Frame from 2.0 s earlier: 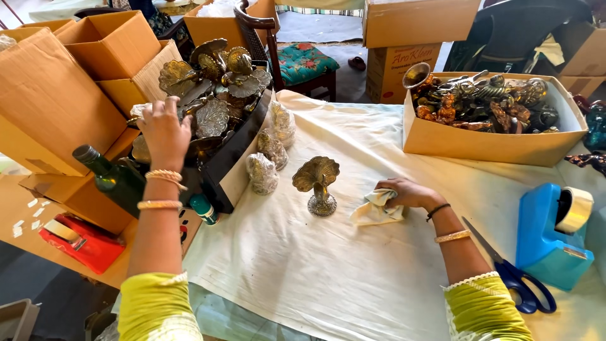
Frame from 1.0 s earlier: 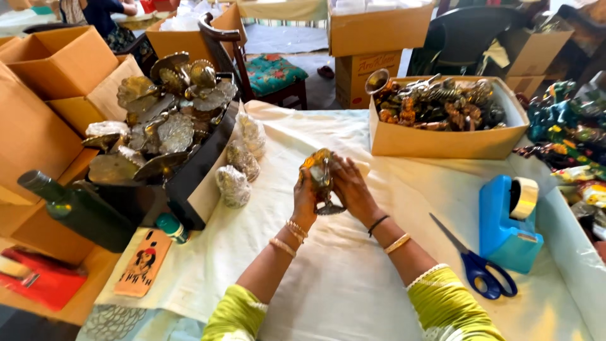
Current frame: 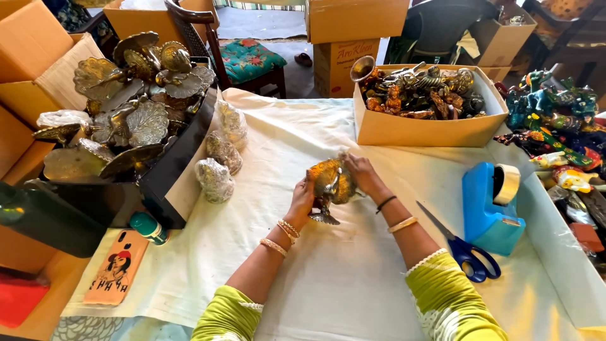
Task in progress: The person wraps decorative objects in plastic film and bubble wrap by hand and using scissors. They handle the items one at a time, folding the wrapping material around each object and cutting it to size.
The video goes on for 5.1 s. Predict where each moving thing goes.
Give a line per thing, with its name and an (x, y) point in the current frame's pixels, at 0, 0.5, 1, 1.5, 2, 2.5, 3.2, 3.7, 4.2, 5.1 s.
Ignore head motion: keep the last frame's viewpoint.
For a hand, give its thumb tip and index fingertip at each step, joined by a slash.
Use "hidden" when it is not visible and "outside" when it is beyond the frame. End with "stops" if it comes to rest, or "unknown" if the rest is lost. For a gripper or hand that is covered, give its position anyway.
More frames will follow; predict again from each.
brass peacock figurine: (327, 188) (313, 177) (316, 167) (315, 162) (293, 154) (309, 163) (296, 152) (311, 159) (312, 157) (323, 180)
off-white wiping cloth: (348, 174) (329, 164) (332, 148) (322, 174) (337, 169) (340, 184) (303, 182) (324, 164) (320, 179) (332, 153)
left hand: (311, 171)/(327, 179) (287, 169)/(303, 160) (286, 166)/(306, 160) (292, 165)/(317, 159) (274, 156)/(282, 145) (284, 158)/(299, 149) (275, 157)/(288, 143) (294, 159)/(306, 154) (286, 159)/(300, 150) (301, 159)/(323, 163)
right hand: (345, 160)/(342, 159) (324, 167)/(316, 171) (340, 157)/(337, 142) (329, 185)/(325, 175) (332, 176)/(324, 167) (340, 179)/(335, 183) (313, 194)/(306, 188) (332, 178)/(321, 168) (324, 195)/(320, 193) (329, 181)/(314, 163)

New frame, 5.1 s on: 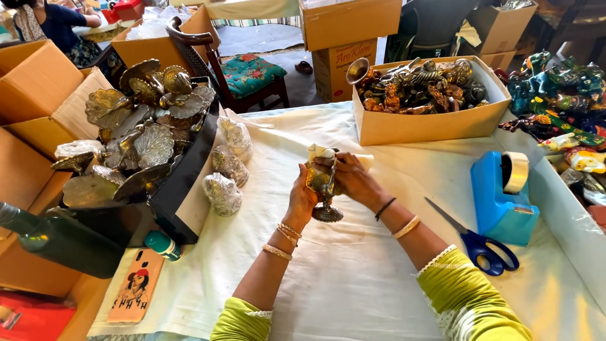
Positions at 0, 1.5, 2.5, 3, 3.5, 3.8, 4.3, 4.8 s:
brass peacock figurine: (323, 183) (308, 175) (281, 165) (310, 178) (321, 176) (324, 181) (318, 184) (318, 168)
off-white wiping cloth: (329, 155) (334, 187) (316, 197) (318, 199) (374, 158) (382, 161) (402, 156) (402, 156)
left hand: (299, 164)/(321, 167) (288, 164)/(290, 159) (255, 165)/(259, 165) (286, 162)/(293, 161) (297, 168)/(304, 163) (302, 173)/(308, 168) (291, 173)/(295, 173) (200, 280)/(214, 285)
right hand: (328, 184)/(311, 167) (340, 156)/(318, 164) (299, 202)/(294, 188) (310, 209)/(306, 192) (377, 154)/(377, 148) (385, 157)/(391, 145) (334, 180)/(330, 173) (336, 176)/(331, 173)

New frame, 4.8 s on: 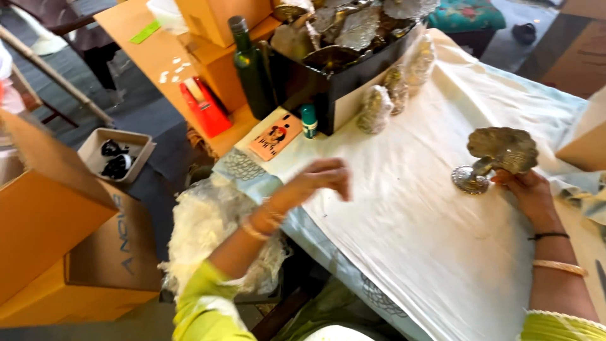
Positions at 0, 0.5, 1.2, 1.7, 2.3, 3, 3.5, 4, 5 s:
brass peacock figurine: (496, 156) (504, 149) (510, 155) stops
clear plastic wrap sheet: hidden (217, 188) (210, 188) (345, 194) (545, 221) (555, 247) (520, 253) (524, 237) (520, 249)
left hand: (344, 172)/(348, 184) (217, 177)/(210, 170) (179, 169)/(179, 168) (346, 157)/(339, 154) (507, 204)/(534, 178) (496, 216)/(500, 213) (520, 217)/(516, 205) (505, 197)/(503, 195) (512, 207)/(502, 202)
right hand: (504, 176)/(500, 170) (505, 175)/(504, 170) (499, 200)/(495, 198) (374, 199)/(372, 164) (566, 198)/(564, 197) (575, 235)/(589, 224) (533, 212)/(543, 205) (578, 209)/(569, 214) (567, 204)/(568, 210)

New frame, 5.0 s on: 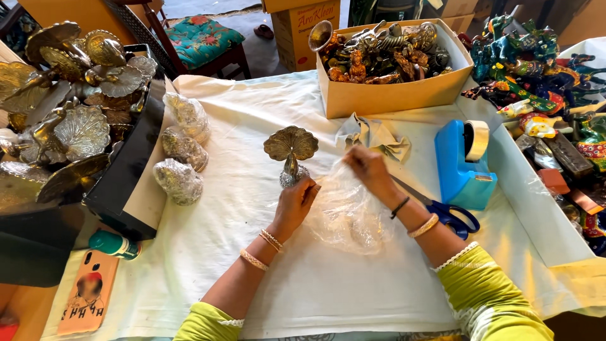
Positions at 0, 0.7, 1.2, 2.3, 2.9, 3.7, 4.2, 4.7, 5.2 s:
clear plastic wrap sheet: (347, 210) (355, 204) (349, 207) (338, 219) (326, 229) (265, 245) (301, 221) (334, 216) (343, 222)
left hand: (319, 188)/(312, 189) (314, 190)/(315, 182) (315, 227)/(311, 214) (300, 298)/(300, 284) (273, 199)/(282, 193) (199, 216)/(192, 200) (234, 234)/(234, 238) (285, 228)/(284, 225) (323, 228)/(329, 201)
right hand: (343, 159)/(346, 161) (327, 188)/(327, 175) (331, 183)/(329, 167) (327, 199)/(323, 170) (322, 214)/(323, 197) (319, 283)/(307, 263) (344, 159)/(340, 160) (349, 165)/(357, 172) (353, 161)/(354, 161)

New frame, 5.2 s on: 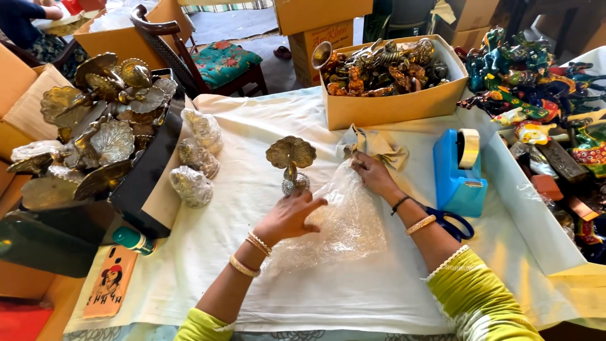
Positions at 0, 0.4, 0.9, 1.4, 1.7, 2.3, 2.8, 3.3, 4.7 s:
brass peacock figurine: (291, 161) (291, 161) (291, 161) (291, 161) (291, 161) (290, 156) (299, 137) (311, 142) (317, 198)
clear plastic wrap sheet: (336, 222) (333, 219) (322, 229) (327, 228) (320, 226) (317, 222) stops
left hand: (318, 228)/(325, 202) (288, 193)/(288, 190) (265, 178)/(266, 183) (319, 230)/(318, 194) (300, 237)/(307, 197) (302, 238)/(310, 201) (304, 237)/(312, 201) (307, 229)/(305, 182) (298, 222)/(293, 170)
right hand: (351, 165)/(352, 165) (358, 159)/(363, 158) (315, 218)/(311, 189) (327, 214)/(324, 178) (327, 212)/(323, 179) (289, 177)/(288, 164) (298, 144)/(299, 140) (322, 146)/(319, 149) (308, 189)/(314, 186)

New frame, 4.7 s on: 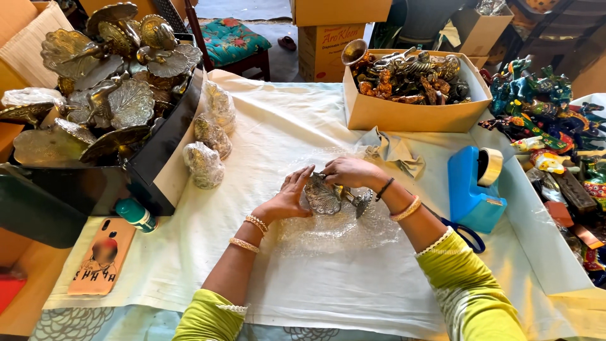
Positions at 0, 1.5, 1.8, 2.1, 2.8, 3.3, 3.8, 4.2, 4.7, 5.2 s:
brass peacock figurine: (333, 195) (328, 194) (330, 196) (330, 197) (329, 197) (328, 200) (328, 195) (327, 172) (338, 171) (341, 171)
clear plastic wrap sheet: (337, 217) (339, 220) (342, 219) (341, 220) (338, 222) (338, 225) (337, 218) (337, 184) (344, 183) (349, 182)
left hand: (311, 216)/(313, 164) (307, 193)/(315, 180) (312, 192)/(313, 186) (318, 198)/(317, 193) (316, 201)/(314, 182) (313, 198)/(300, 175) (313, 198)/(301, 172) (312, 161)/(318, 138) (352, 188)/(340, 166) (344, 194)/(343, 163)
right hand: (326, 184)/(331, 182) (329, 201)/(328, 181) (340, 162)/(338, 162) (338, 163)/(335, 140) (342, 172)/(344, 182) (329, 177)/(329, 168) (334, 183)/(330, 167) (332, 168)/(337, 153) (341, 169)/(343, 150) (367, 179)/(367, 160)

